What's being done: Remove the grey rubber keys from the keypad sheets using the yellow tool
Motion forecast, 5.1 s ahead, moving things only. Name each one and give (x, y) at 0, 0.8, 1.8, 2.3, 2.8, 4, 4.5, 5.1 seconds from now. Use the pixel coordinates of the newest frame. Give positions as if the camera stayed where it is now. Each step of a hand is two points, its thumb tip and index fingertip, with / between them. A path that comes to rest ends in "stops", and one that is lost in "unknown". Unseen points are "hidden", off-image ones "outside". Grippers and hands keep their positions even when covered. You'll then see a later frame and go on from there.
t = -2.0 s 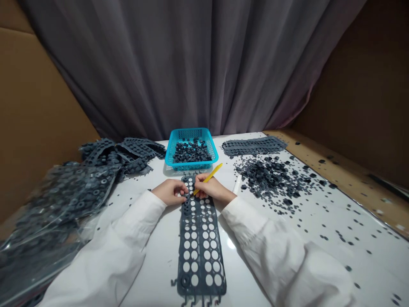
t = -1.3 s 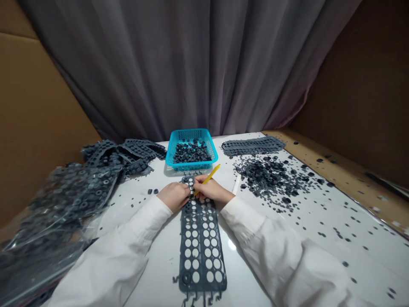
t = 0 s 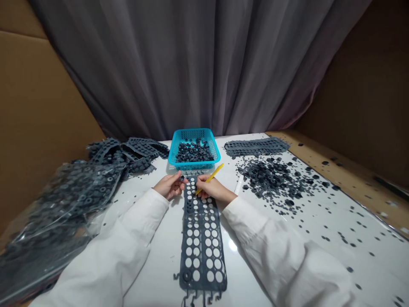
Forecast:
small grey rubber key: (190, 204) (190, 204) (193, 200) (173, 177) (181, 176) hidden hidden hidden
left hand: (183, 170)/(186, 183) (183, 179)/(183, 183) (190, 203)/(190, 204) (184, 181)/(183, 181) (182, 169)/(186, 175) (176, 168)/(170, 177) (176, 148)/(177, 156) (191, 225)/(194, 211)

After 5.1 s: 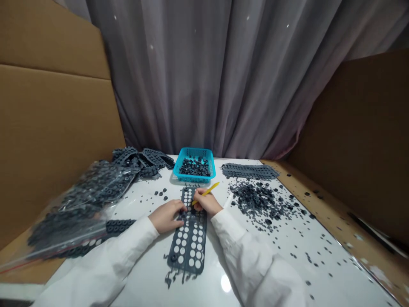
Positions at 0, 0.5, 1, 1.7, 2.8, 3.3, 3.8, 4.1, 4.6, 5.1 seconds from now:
yellow craft knife: (205, 193) (215, 210) (210, 211) (204, 209) (208, 213) (208, 214) (208, 213) (208, 213) (206, 209) (203, 205)
small grey rubber key: hidden (189, 218) (189, 218) (189, 215) (176, 200) (174, 203) (172, 203) (173, 203) hidden hidden
left hand: (184, 224)/(188, 213) (184, 277)/(186, 258) (187, 246)/(185, 244) (186, 218)/(186, 219) (177, 199)/(177, 201) (175, 201)/(174, 205) (174, 201)/(175, 206) (172, 203)/(175, 205) (175, 206)/(175, 207) (184, 214)/(185, 215)
right hand: (194, 199)/(196, 200) (200, 208)/(200, 210) (196, 211)/(198, 214) (193, 212)/(195, 216) (193, 213)/(196, 217) (194, 213)/(195, 217) (193, 213)/(195, 216) (194, 213)/(194, 216) (193, 210)/(195, 213) (192, 207)/(194, 211)

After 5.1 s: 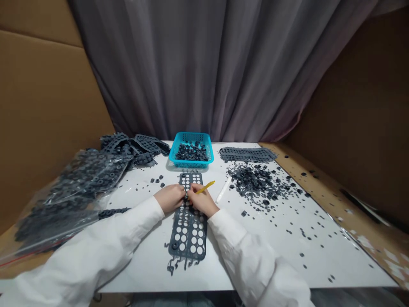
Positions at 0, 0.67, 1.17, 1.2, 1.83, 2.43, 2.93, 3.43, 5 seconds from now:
yellow craft knife: (201, 190) (202, 191) (209, 191) (211, 193) (204, 206) (203, 205) (188, 240) (227, 222) (288, 139)
grey rubber sheet with empty holes: (190, 215) (190, 215) (190, 215) (190, 215) (190, 215) (190, 215) (188, 214) (194, 205) (252, 151)
small grey rubber key: (185, 197) (185, 194) (176, 181) (176, 182) (182, 193) hidden hidden hidden hidden
left hand: (182, 200)/(184, 200) (182, 191)/(182, 195) (176, 180)/(180, 186) (176, 180)/(180, 186) (181, 189)/(188, 193) (180, 187)/(185, 190) (193, 151)/(189, 144) unknown
right hand: (190, 193)/(192, 196) (191, 193)/(193, 197) (195, 186)/(193, 187) (196, 184)/(194, 184) (184, 196)/(193, 195) (189, 192)/(197, 192) (178, 251)/(187, 252) (215, 214)/(213, 206) (281, 139)/(285, 138)

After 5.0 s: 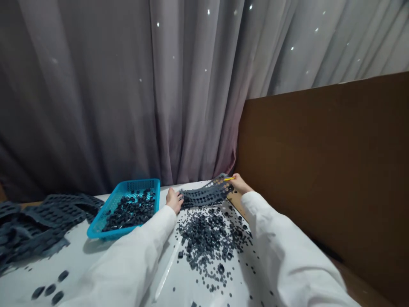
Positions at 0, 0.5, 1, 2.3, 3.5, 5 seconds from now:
yellow craft knife: (229, 178) (220, 196) (178, 210) hidden (152, 270) (155, 270)
left hand: (179, 183)/(182, 185) (172, 242)/(176, 234) unknown
right hand: (224, 179)/(227, 177) (217, 194)/(221, 192) (184, 201)/(181, 198) unknown

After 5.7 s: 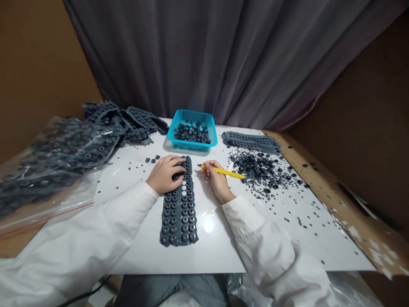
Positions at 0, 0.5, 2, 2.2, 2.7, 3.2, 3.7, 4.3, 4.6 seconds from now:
yellow craft knife: (222, 171) (222, 171) (216, 175) stops
small grey rubber key: hidden hidden hidden hidden (192, 183) (192, 183) (193, 179) (193, 177) (182, 160)
left hand: (182, 177)/(187, 173) (181, 177)/(185, 172) (187, 182)/(188, 183) (187, 183)/(187, 185) (190, 179)/(188, 181) (190, 182)/(192, 182) (188, 182)/(186, 184) (190, 178)/(190, 181) (186, 161)/(183, 163)
right hand: (207, 163)/(205, 166) (206, 164)/(205, 166) (201, 177)/(207, 179) stops

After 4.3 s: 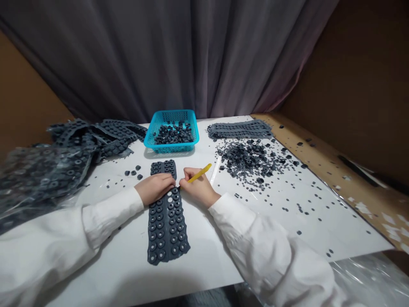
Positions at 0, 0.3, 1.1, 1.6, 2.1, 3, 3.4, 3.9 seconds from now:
small grey rubber key: (174, 183) (157, 168) (154, 173) hidden hidden hidden hidden hidden
small grey rubber key: hidden hidden (173, 180) (173, 180) (174, 181) (157, 168) hidden hidden
left hand: (173, 184)/(174, 188) (163, 168)/(162, 170) (154, 169)/(159, 167) (170, 173)/(177, 175) (173, 184)/(177, 184) (168, 170)/(168, 171) (171, 176)/(173, 175) (174, 177)/(173, 182)
right hand: (184, 182)/(191, 183) (184, 181)/(190, 183) (183, 175)/(189, 179) (184, 177)/(188, 180) (184, 177)/(188, 179) (184, 172)/(189, 176) (183, 171)/(188, 175) (184, 175)/(188, 176)

